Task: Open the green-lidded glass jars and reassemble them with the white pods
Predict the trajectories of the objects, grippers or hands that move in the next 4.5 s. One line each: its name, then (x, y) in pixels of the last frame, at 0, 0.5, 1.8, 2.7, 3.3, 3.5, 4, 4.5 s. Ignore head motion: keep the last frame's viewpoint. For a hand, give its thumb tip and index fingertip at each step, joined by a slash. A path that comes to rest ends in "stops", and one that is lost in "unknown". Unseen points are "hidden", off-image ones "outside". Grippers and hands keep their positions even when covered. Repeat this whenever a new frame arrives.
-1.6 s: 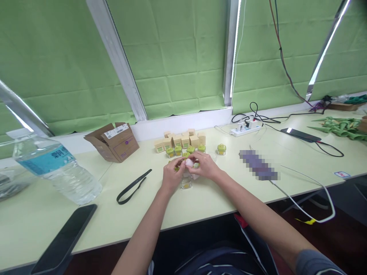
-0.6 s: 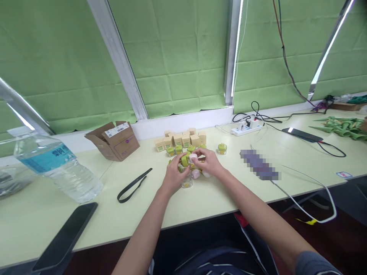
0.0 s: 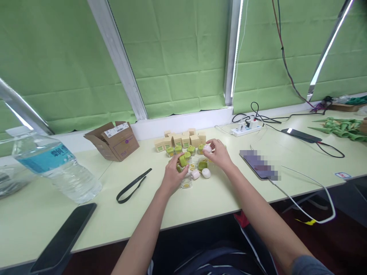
green jar lid: (183, 161) (183, 161) (189, 161) (191, 161) (192, 161) (192, 162) (190, 163) (189, 163)
left hand: (188, 165)/(185, 154) (188, 166)/(186, 155) (190, 169)/(185, 161) (186, 164)/(187, 161) (186, 165)/(189, 161) (188, 166)/(189, 159) stops
right hand: (205, 151)/(206, 145) (203, 157)/(201, 153) (190, 162)/(190, 165) (192, 160)/(191, 163) (191, 162)/(190, 163) stops

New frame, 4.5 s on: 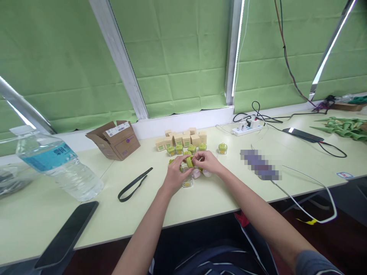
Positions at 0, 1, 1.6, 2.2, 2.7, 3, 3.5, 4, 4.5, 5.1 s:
green jar lid: (189, 162) (181, 157) (173, 157) (163, 158) stops
green jar lid: (187, 155) (187, 155) (187, 155) (187, 155) (187, 155) (187, 155) (185, 152) (185, 149) (184, 151) (173, 149)
clear glass jar: hidden (187, 160) (187, 160) (187, 160) (187, 160) (187, 160) (186, 158) (186, 155) (186, 157) (190, 152)
left hand: (193, 168)/(191, 156) (185, 161)/(180, 152) (179, 159)/(171, 154) (168, 159)/(159, 158) (167, 161)/(161, 159) (167, 162)/(163, 159) (168, 160)/(168, 153) (186, 152)/(184, 146) (186, 156)/(182, 149) (179, 151)/(174, 148)
right hand: (194, 163)/(193, 163) (206, 155)/(205, 156) (204, 155)/(203, 156) (204, 155)/(202, 157) (197, 157)/(196, 159) (190, 152)/(188, 152) (186, 153)/(187, 154) (185, 146)/(186, 148) (185, 159)/(185, 147) (186, 161)/(186, 145)

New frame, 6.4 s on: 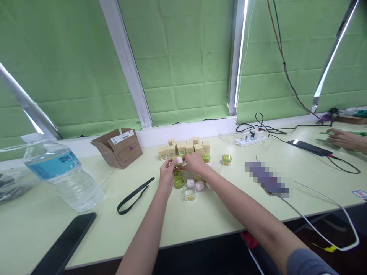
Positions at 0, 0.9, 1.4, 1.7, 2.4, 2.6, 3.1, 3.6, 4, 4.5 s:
green jar lid: (175, 160) (187, 160) (187, 162) (187, 163) (185, 165) (186, 165) (185, 167) (184, 166) stops
white pod: (179, 160) (192, 161) (192, 163) (192, 164) (191, 165) (191, 166) (191, 167) (192, 167) (190, 166) (188, 164)
left hand: (178, 159)/(176, 156) (189, 165)/(186, 157) (190, 164)/(188, 158) (190, 165)/(189, 159) (191, 166)/(190, 161) (191, 167)/(190, 161) (188, 167)/(189, 162) (188, 166)/(190, 163) (189, 165)/(190, 162) (184, 162)/(188, 159)
right hand: (180, 167)/(184, 161) (188, 167)/(188, 161) stops

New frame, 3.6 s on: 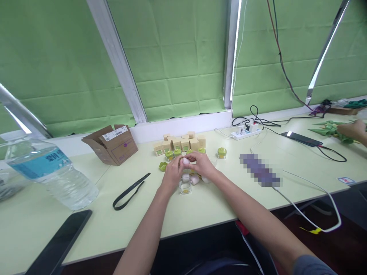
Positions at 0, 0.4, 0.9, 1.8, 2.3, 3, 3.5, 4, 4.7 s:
green jar lid: (179, 161) (178, 161) (177, 160) (178, 157) (184, 155) (180, 158) (179, 160) (180, 161) hidden
right hand: (183, 165)/(182, 159) (183, 165)/(180, 157) (183, 164)/(181, 153) (186, 159)/(183, 151) (186, 159)/(185, 151) (184, 163)/(181, 154) (182, 165)/(182, 156) (183, 165)/(180, 155) (190, 157)/(185, 156)

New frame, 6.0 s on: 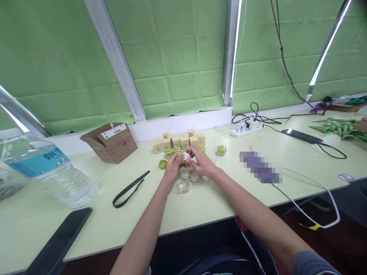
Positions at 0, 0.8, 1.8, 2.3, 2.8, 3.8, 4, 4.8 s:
left hand: (182, 154)/(186, 155) (182, 154)/(185, 151) (183, 157)/(183, 164) (183, 159)/(182, 165) (184, 158)/(184, 164) (185, 157)/(188, 156) stops

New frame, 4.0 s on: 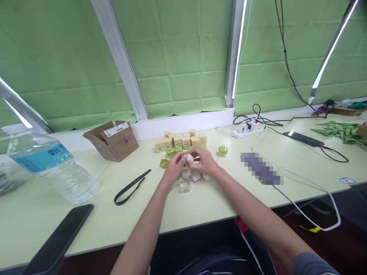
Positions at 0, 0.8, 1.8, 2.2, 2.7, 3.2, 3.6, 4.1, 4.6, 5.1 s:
white pod: (190, 158) (187, 158) (189, 155) (189, 154) (190, 153) (194, 150) (192, 153) (189, 155) (192, 156) hidden
left hand: (187, 156)/(189, 154) (184, 157)/(187, 153) (192, 163)/(188, 152) (191, 163)/(185, 150) (190, 161)/(188, 152) (187, 159)/(186, 150) (186, 159)/(185, 151) (185, 158)/(183, 151) (186, 159)/(184, 151) (190, 162)/(184, 153)
right hand: (189, 162)/(188, 156) (185, 162)/(183, 155) (188, 157)/(187, 153) (187, 156)/(184, 149) (189, 155)/(185, 151) (193, 151)/(191, 146) (191, 155)/(190, 150) (188, 157)/(187, 152) (190, 157)/(187, 156) (188, 159)/(188, 163)

